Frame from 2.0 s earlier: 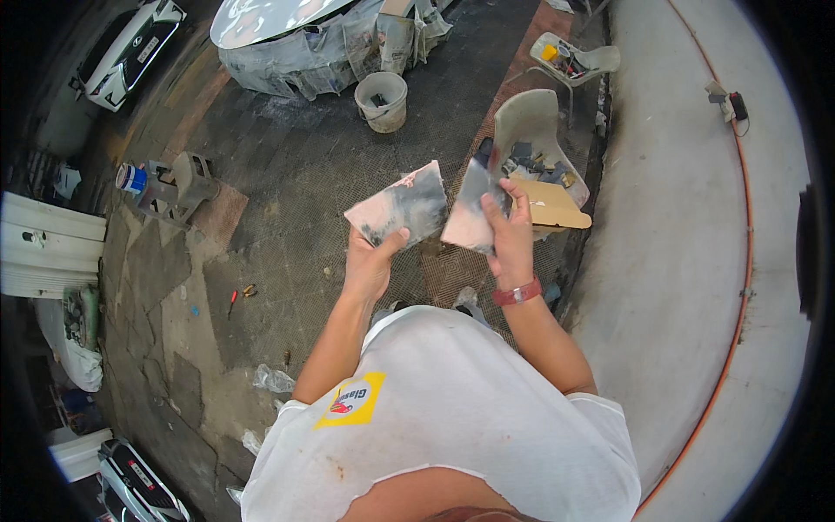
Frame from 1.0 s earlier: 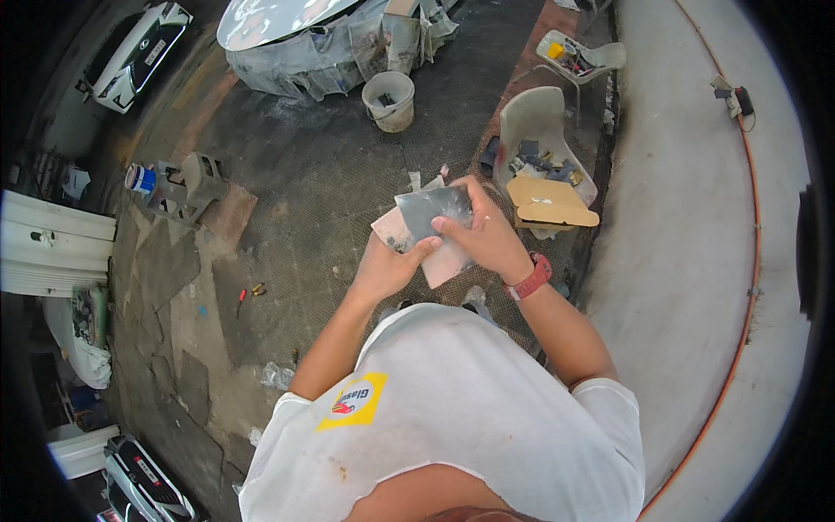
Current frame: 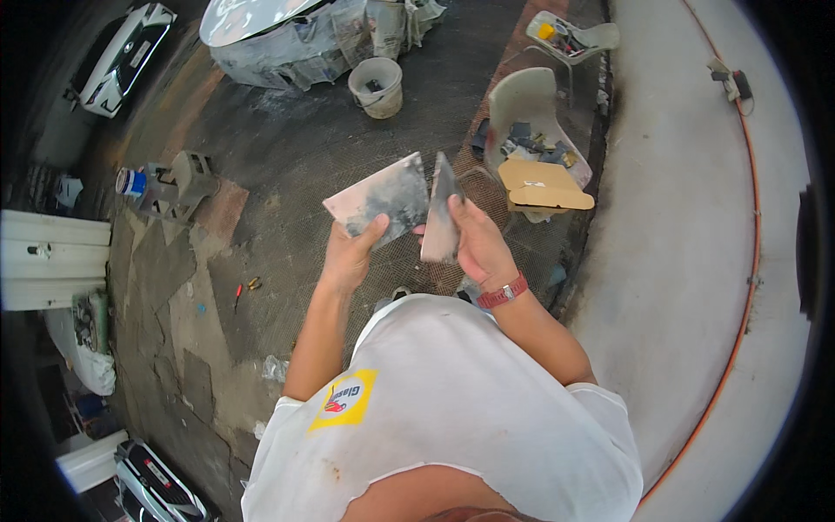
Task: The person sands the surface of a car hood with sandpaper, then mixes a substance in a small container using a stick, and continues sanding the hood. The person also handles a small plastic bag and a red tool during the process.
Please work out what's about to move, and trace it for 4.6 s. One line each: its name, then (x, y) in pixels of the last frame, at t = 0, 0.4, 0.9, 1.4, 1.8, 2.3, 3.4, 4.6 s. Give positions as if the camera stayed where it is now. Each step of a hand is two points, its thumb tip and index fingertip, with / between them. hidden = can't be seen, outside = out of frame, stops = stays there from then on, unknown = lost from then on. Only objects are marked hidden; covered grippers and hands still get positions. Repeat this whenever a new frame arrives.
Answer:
metal putty spreader with pink filler and dark speckles: (381, 201) (397, 212) (393, 203) (388, 218) (390, 220) (380, 197) (399, 243) (431, 250)
gray metal putty spreader with pink end: (441, 211) (473, 173) (468, 180) (429, 202) (427, 196) (443, 208) (412, 212) (442, 198)
left hand: (388, 216)/(381, 193) (405, 227)/(406, 212) (408, 220)/(406, 208) (426, 234)/(424, 224) (415, 235)/(424, 227) (385, 216)/(380, 191) (417, 252)/(420, 237) (395, 228)/(418, 226)
right hand: (447, 205)/(430, 204) (469, 167)/(475, 158) (462, 175)/(472, 168) (431, 191)/(444, 172) (425, 194)/(434, 175) (454, 195)/(433, 207) (424, 202)/(432, 180) (486, 205)/(470, 201)

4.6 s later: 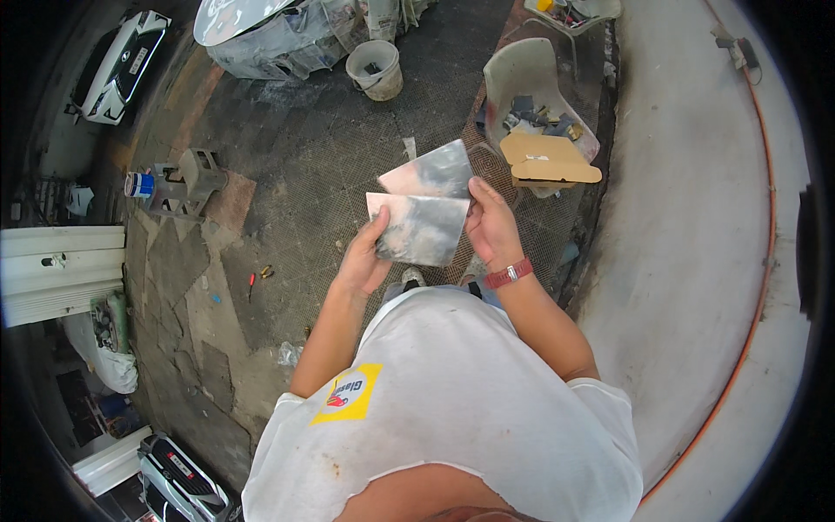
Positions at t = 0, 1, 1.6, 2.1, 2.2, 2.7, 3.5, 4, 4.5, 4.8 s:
metal putty spreader with pink filler and dark speckles: (419, 228) (462, 188) (446, 193) (446, 184) (451, 178) (425, 200) (398, 223) (417, 250) (475, 172) (448, 187)
gray metal putty spreader with pink end: (431, 175) (381, 197) (389, 209) (381, 216) (382, 208) (379, 221) (389, 255) (402, 212) (395, 196) (384, 198)
left hand: (379, 207)/(406, 204) (389, 216)/(373, 193) (421, 239)/(414, 210) (423, 240)/(411, 200) (421, 234)/(410, 196) (426, 236)/(416, 200) (426, 261)/(431, 235) (395, 225)/(393, 178) (396, 219)/(396, 197) (398, 221)/(407, 204)
right hand: (476, 179)/(461, 176) (472, 170)/(483, 152) (444, 176)/(454, 155) (442, 174)/(450, 148) (446, 162)/(454, 141) (419, 186)/(427, 154) (402, 220)/(403, 186) (421, 228)/(418, 195) (488, 164)/(471, 158) (459, 165)/(480, 145)

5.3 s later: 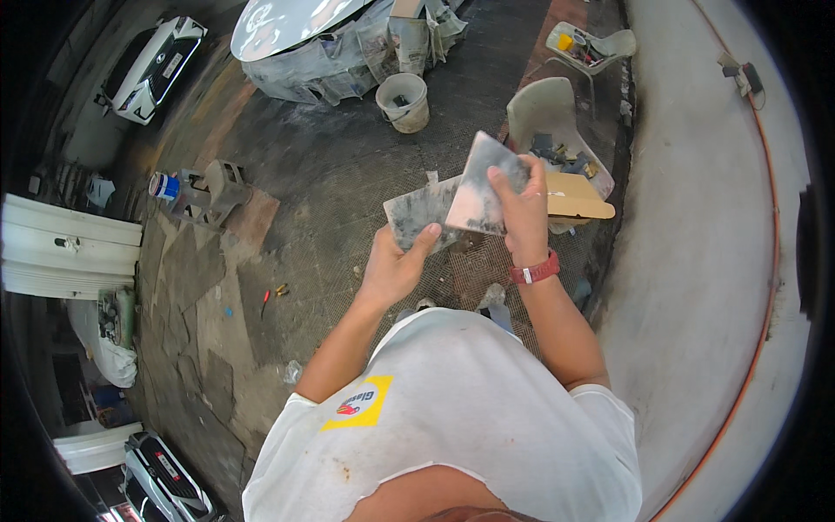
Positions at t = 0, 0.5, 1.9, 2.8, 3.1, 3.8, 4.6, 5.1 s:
metal putty spreader with pink filler and dark speckles: (487, 187) (433, 227) (468, 202) (471, 224) (475, 223) (488, 211) (494, 195) (490, 200)
gray metal putty spreader with pink end: (421, 214) (436, 273) (421, 226) (427, 240) (425, 237) (425, 238) (452, 264) (454, 271)
left hand: (438, 229)/(442, 225) (447, 257)/(451, 245) (425, 247)/(434, 218) (425, 255)/(434, 229) (425, 258)/(433, 231) (422, 258)/(434, 232) (435, 281)/(462, 265) (433, 286)/(467, 273)
right hand: (476, 179)/(492, 166) (439, 215)/(452, 184) (474, 188)/(490, 173) (489, 221)/(480, 205) (490, 221)/(486, 205) (499, 210)/(511, 187) (512, 186)/(507, 172) (505, 192)/(497, 174)

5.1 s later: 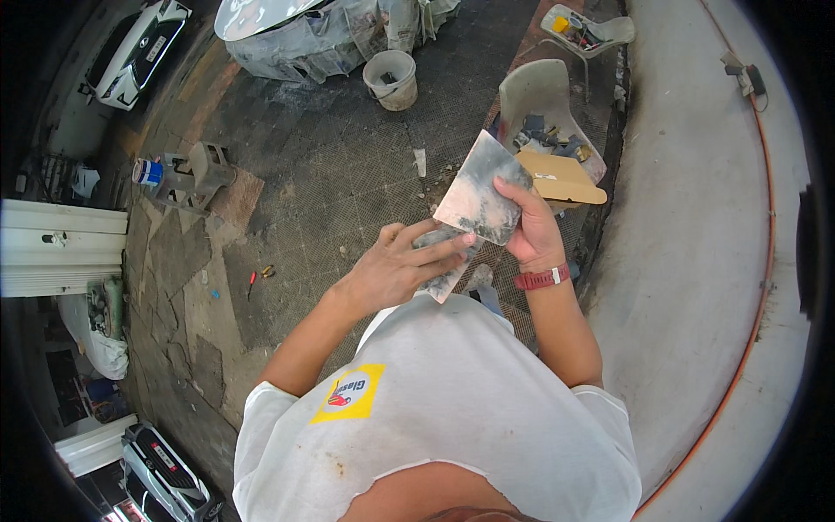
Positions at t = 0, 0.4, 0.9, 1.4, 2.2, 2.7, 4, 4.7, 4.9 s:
metal putty spreader with pink filler and dark speckles: (484, 189) (504, 184) (455, 218) (514, 158) (443, 171) (314, 194) (208, 150) (197, 146) (171, 142)
gray metal putty spreader with pink end: (445, 261) (421, 225) (405, 209) (445, 206) (424, 217) (331, 235) (205, 178) (177, 162) (161, 167)
left hand: (423, 275)/(458, 263) (424, 243)/(437, 209) (427, 222)/(434, 206) (441, 218)/(445, 212) (423, 215)/(412, 205) (318, 228)/(322, 224) (204, 177)/(211, 174) (178, 168)/(176, 166) (159, 165)/(166, 163)
right hand: (500, 182)/(493, 161) (521, 183)/(522, 161) (474, 194)/(485, 177) (517, 151)/(522, 142) (454, 179)/(448, 178) (327, 201)/(336, 208) (207, 146)/(210, 146) (197, 144)/(199, 149) (165, 134)/(170, 135)

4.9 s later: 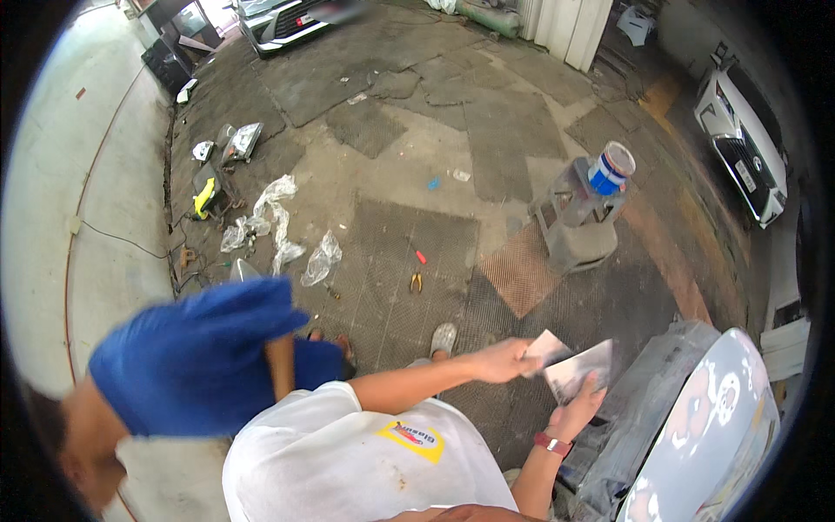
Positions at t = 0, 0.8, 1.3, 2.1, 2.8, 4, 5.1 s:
metal putty spreader with pink filler and dark speckles: (579, 371) (623, 255) (620, 242) (583, 224) (555, 353) (534, 510) (616, 425)
gray metal putty spreader with pink end: (545, 351) (596, 253) (585, 207) (542, 213) (581, 282) (539, 477) (593, 427)
left hand: (544, 363)/(548, 357) (606, 258)/(593, 266) (586, 203)/(582, 200) (541, 202)/(541, 204) (586, 271)/(588, 268) (532, 479)/(535, 474) (616, 405)/(606, 414)
right hand: (596, 373)/(593, 368) (633, 249)/(630, 250) (627, 233)/(620, 228) (574, 227)/(569, 233) (555, 354)/(549, 355) (535, 517)/(534, 520) (598, 461)/(602, 448)

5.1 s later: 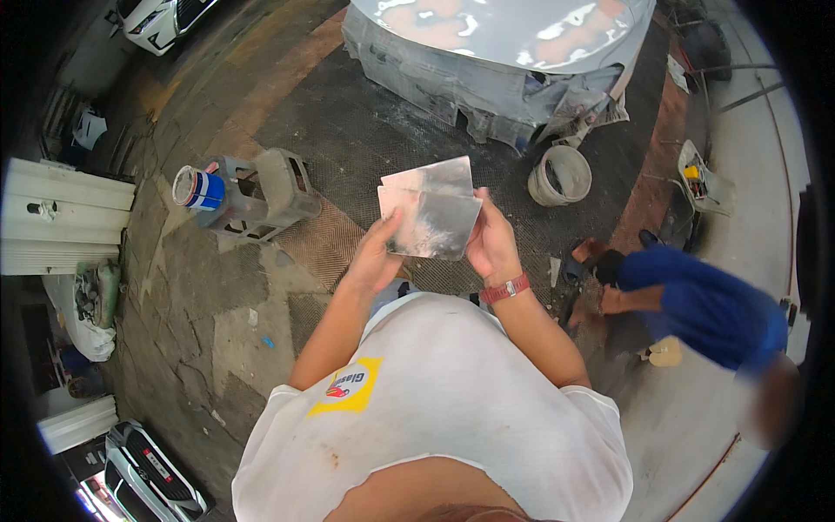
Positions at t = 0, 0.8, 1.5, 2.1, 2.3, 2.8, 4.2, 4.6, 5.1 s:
metal putty spreader with pink filler and dark speckles: (428, 180) (257, 168) (247, 193) (261, 213) (272, 235) (271, 364) (291, 442) (284, 433) (283, 445)
gray metal putty spreader with pink end: (431, 223) (318, 164) (266, 168) (304, 220) (298, 202) (266, 320) (270, 421) (263, 411) (265, 390)
left hand: (395, 210)/(415, 201) (250, 183)/(247, 171) (256, 185)/(266, 185) (266, 230)/(268, 219) (278, 245)/(263, 248) (275, 364)/(289, 355) (291, 441)/(288, 431) (287, 438)/(281, 416) (294, 450)/(279, 444)
right hand: (479, 190)/(461, 189) (306, 147)/(302, 151) (257, 157)/(253, 145) (287, 206)/(275, 208) (273, 196)/(275, 212) (248, 312)/(242, 299) (260, 423)/(250, 411) (254, 412)/(248, 401) (255, 388)/(265, 397)

